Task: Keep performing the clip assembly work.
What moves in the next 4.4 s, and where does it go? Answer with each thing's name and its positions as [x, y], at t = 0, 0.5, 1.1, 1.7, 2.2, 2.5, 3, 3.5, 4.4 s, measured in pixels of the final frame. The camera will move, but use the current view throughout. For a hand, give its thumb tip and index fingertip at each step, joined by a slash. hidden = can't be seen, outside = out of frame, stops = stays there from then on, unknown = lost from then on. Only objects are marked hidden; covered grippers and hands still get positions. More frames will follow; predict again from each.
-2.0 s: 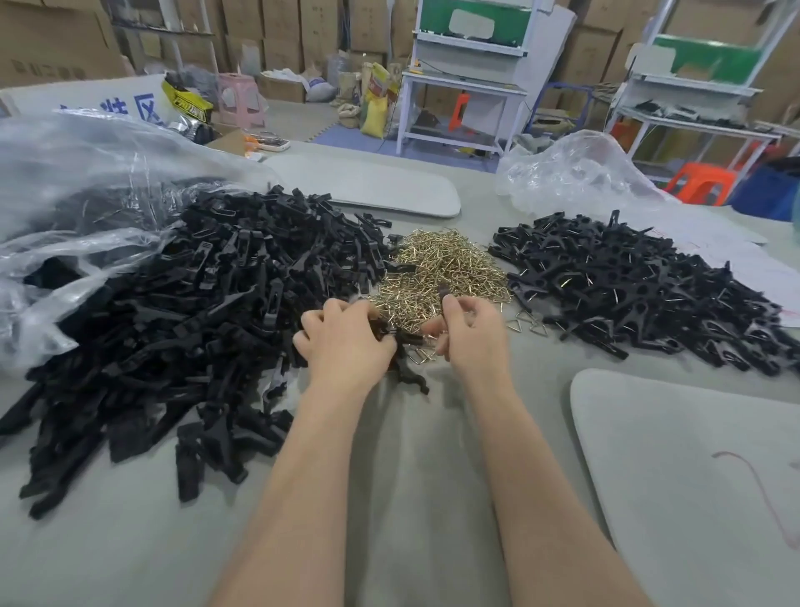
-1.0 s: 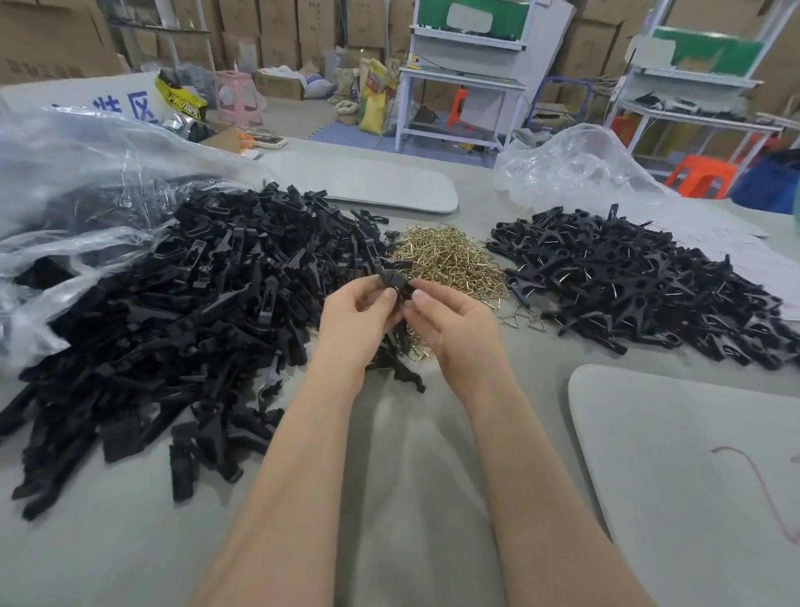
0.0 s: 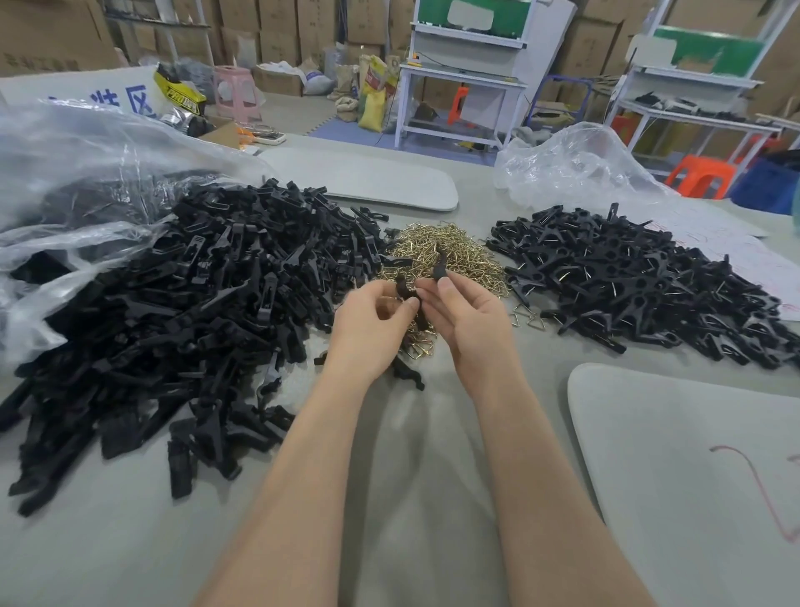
black plastic clip half: [404, 289] [401, 285] [406, 279] [398, 284] [370, 261] [383, 268] [419, 288] [432, 295] [442, 307]
black plastic clip half: [439, 269] [414, 286] [418, 282] [436, 285] [379, 264] [389, 271] [427, 302] [437, 310] [451, 321]
brass wire spring: hidden hidden hidden hidden hidden [454, 308] [461, 293] [451, 291] [456, 305]
left hand: [417, 297]/[417, 294] [398, 290]/[417, 273] [410, 288]/[426, 269] [412, 284]/[412, 278] [375, 278]/[379, 276] [382, 279]/[389, 274] [418, 311]/[416, 300] [424, 315]/[429, 304] [442, 330]/[441, 317]
right hand: [439, 282]/[433, 271] [421, 290]/[411, 274] [424, 289]/[408, 273] [441, 279]/[433, 288] [444, 310]/[440, 316] [450, 308]/[459, 294] [471, 280]/[471, 273] [452, 283]/[455, 288] [454, 297]/[459, 314]

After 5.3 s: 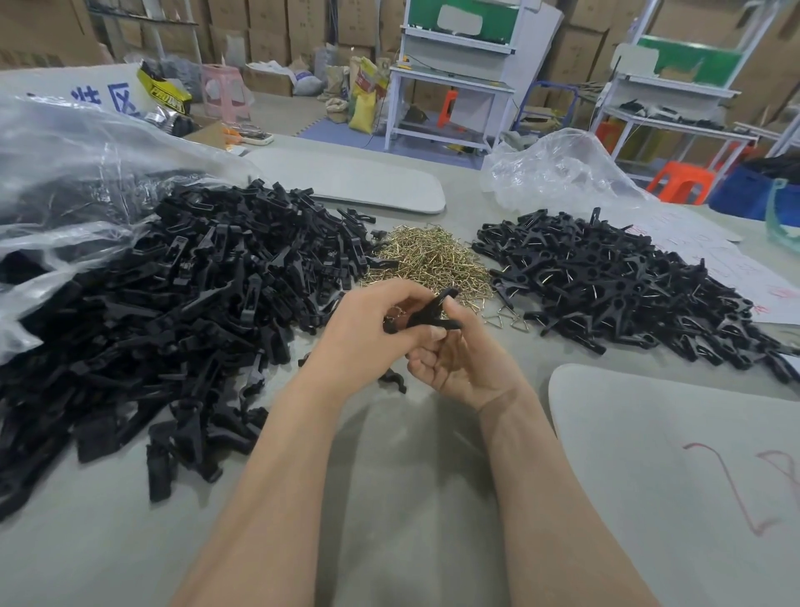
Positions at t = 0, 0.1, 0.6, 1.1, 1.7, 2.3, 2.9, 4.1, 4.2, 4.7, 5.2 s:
black plastic clip half: hidden hidden hidden [368, 316] [377, 307] [386, 298] [383, 291] [342, 263] [342, 266] [355, 273] [364, 271]
black plastic clip half: [392, 378] [392, 378] [392, 378] [381, 361] [424, 315] [397, 294] [393, 292] [353, 269] [353, 270] [363, 276] [370, 276]
left hand: [440, 328]/[443, 300] [439, 329]/[444, 303] [412, 320]/[412, 286] [353, 296]/[358, 274] [387, 316]/[378, 305] [386, 281]/[384, 279] [380, 273]/[377, 279] [347, 268]/[359, 266] [346, 272]/[358, 270] [361, 275]/[367, 281] [373, 281]/[373, 285]
right hand: [436, 298]/[400, 325] [431, 300]/[397, 326] [435, 299]/[433, 293] [376, 374]/[389, 364] [417, 285]/[422, 303] [401, 293]/[397, 274] [399, 296]/[394, 284] [413, 323]/[412, 318] [414, 320]/[412, 317] [412, 303]/[412, 309] [436, 312]/[430, 288]

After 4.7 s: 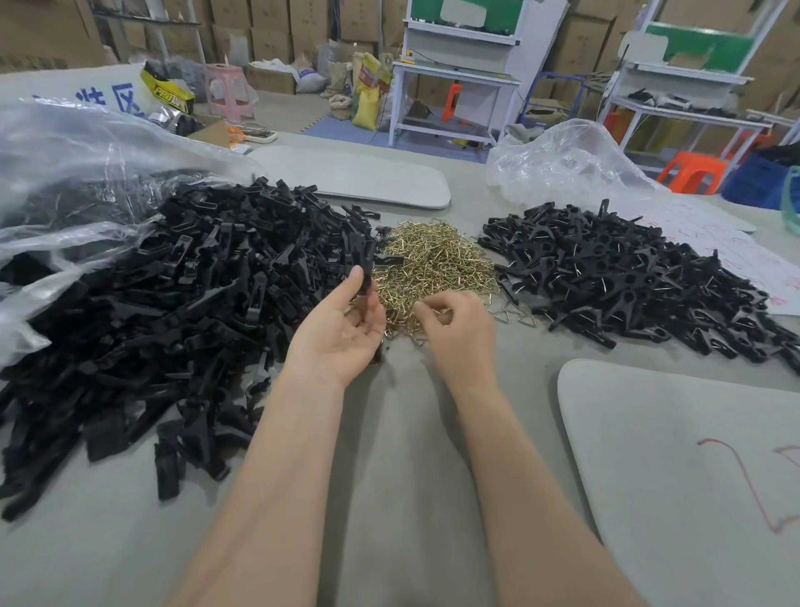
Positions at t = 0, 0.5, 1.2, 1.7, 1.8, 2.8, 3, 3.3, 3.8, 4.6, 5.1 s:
black plastic clip half: [360, 269] [369, 267] [417, 293] [426, 293] [427, 292] [451, 304] [450, 304] [419, 315] hidden hidden hidden
black plastic clip half: [368, 272] [375, 272] [425, 306] [431, 310] [432, 310] [454, 321] [451, 321] [429, 322] hidden hidden hidden
black plastic clip half: hidden hidden hidden hidden hidden hidden hidden hidden [372, 339] [365, 327] [375, 293]
brass wire spring: [438, 313] [440, 302] [436, 290] [438, 300] [437, 301] hidden hidden hidden hidden hidden hidden
left hand: [366, 271]/[372, 277] [378, 277]/[378, 281] [408, 308]/[409, 288] [415, 311]/[420, 290] [419, 313]/[422, 292] [442, 328]/[453, 295] [440, 327]/[451, 299] [426, 327]/[424, 306] [386, 343]/[359, 323] [367, 328]/[366, 309] [368, 273]/[373, 287]
right hand: [417, 299]/[418, 305] [442, 307]/[436, 283] [439, 279]/[444, 285] [440, 291]/[444, 300] [441, 291]/[447, 301] [464, 301]/[413, 312] [449, 296]/[405, 310] [424, 304]/[422, 298] [411, 313]/[405, 303] [408, 320]/[398, 294] [410, 335]/[408, 327]

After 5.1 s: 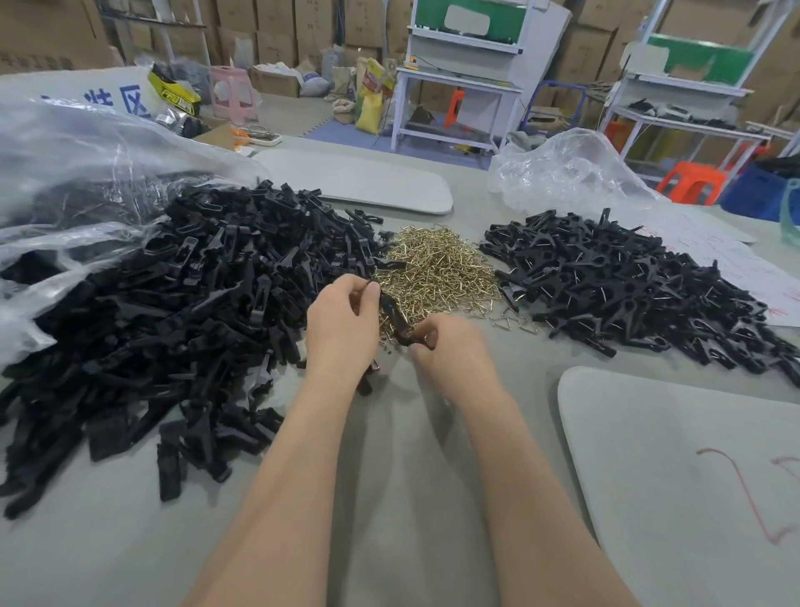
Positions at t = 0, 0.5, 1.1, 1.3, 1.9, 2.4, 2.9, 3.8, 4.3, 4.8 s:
black plastic clip half: [378, 298] [384, 296] [390, 281] [408, 281] [405, 286] [405, 286] [406, 286] [407, 286] [408, 284] [383, 274]
black plastic clip half: [400, 325] [395, 301] [399, 284] [420, 282] [417, 286] [418, 286] [418, 286] [419, 286] [419, 286] [415, 292]
left hand: [371, 278]/[376, 292] [378, 276]/[378, 288] [383, 267]/[386, 270] [408, 290]/[415, 264] [400, 293]/[403, 271] [403, 295]/[401, 273] [405, 293]/[399, 275] [408, 291]/[402, 272] [402, 286]/[404, 271] [393, 276]/[395, 269]
right hand: [412, 340]/[409, 332] [403, 299]/[396, 286] [396, 293]/[391, 290] [416, 294]/[405, 287] [418, 295]/[415, 281] [422, 294]/[414, 279] [423, 292]/[420, 283] [422, 293]/[420, 283] [422, 293]/[415, 280] [422, 285]/[414, 283]

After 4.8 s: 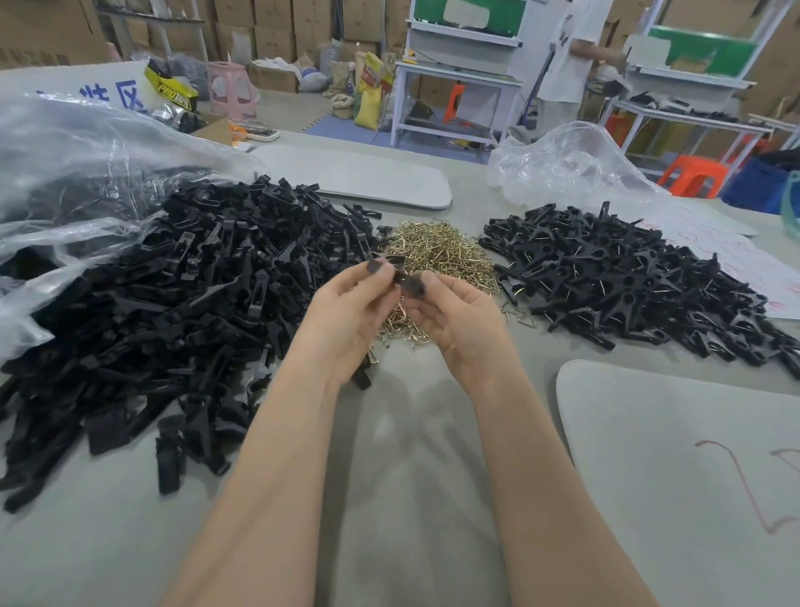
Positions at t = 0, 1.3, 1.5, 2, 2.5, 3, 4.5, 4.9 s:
black plastic clip half: [380, 268] [350, 271] [377, 264] [419, 290] [429, 302] [442, 307] hidden hidden
black plastic clip half: [412, 285] [359, 272] [384, 265] [426, 303] [434, 317] [453, 321] hidden hidden
black plastic clip half: hidden hidden hidden hidden hidden hidden [339, 344] [401, 293]
brass wire spring: hidden hidden [413, 321] [454, 287] [440, 305] hidden hidden hidden
left hand: [390, 269]/[392, 262] [357, 268]/[356, 272] [377, 281]/[370, 274] [414, 310]/[413, 292] [423, 324]/[418, 307] [446, 333]/[435, 318] [263, 261]/[279, 246] [358, 269]/[355, 264]
right hand: [419, 279]/[411, 276] [392, 316]/[395, 319] [418, 321]/[415, 305] [451, 277]/[455, 289] [437, 294]/[446, 309] [444, 292]/[402, 334] [330, 343]/[328, 328] [403, 307]/[407, 300]

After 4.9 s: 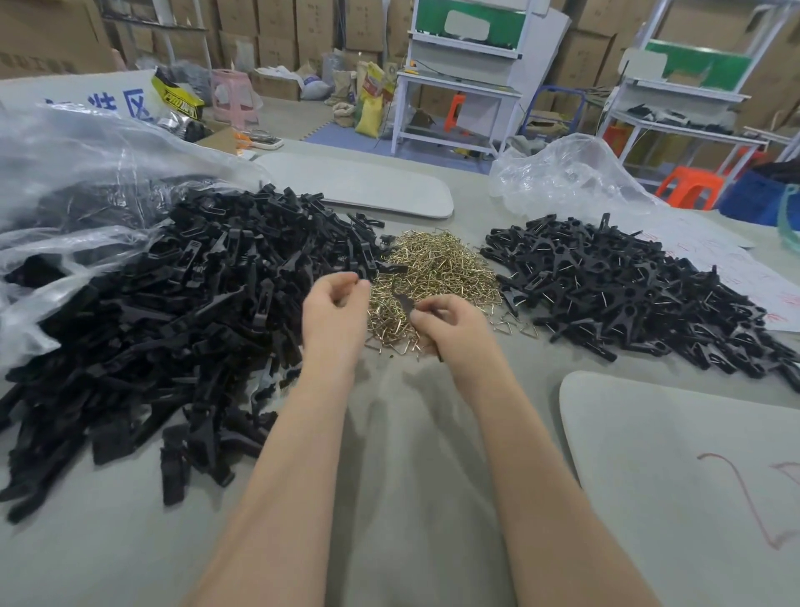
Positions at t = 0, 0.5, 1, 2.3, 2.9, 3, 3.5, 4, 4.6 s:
black plastic clip half: [344, 295] [400, 303] [408, 303] [367, 271] [383, 273] [382, 271] [411, 287] [430, 297] [428, 310]
black plastic clip half: [406, 304] [449, 316] [420, 305] [375, 273] [391, 275] [389, 274] [417, 287] [442, 304] [436, 324]
brass wire spring: hidden hidden hidden hidden hidden [454, 331] [457, 311] [460, 301] [446, 312]
left hand: [364, 280]/[361, 274] [409, 305]/[408, 301] [410, 314]/[413, 308] [370, 287]/[372, 287] [387, 286]/[390, 288] [387, 283]/[390, 288] [404, 308]/[405, 301] [430, 310]/[422, 301] [423, 329]/[423, 313]
right hand: [408, 317]/[412, 310] [449, 295]/[429, 307] [426, 306]/[422, 300] [415, 332]/[410, 318] [457, 326]/[452, 321] [458, 328]/[455, 325] [458, 304]/[453, 304] [463, 293]/[458, 293] [449, 299]/[452, 313]

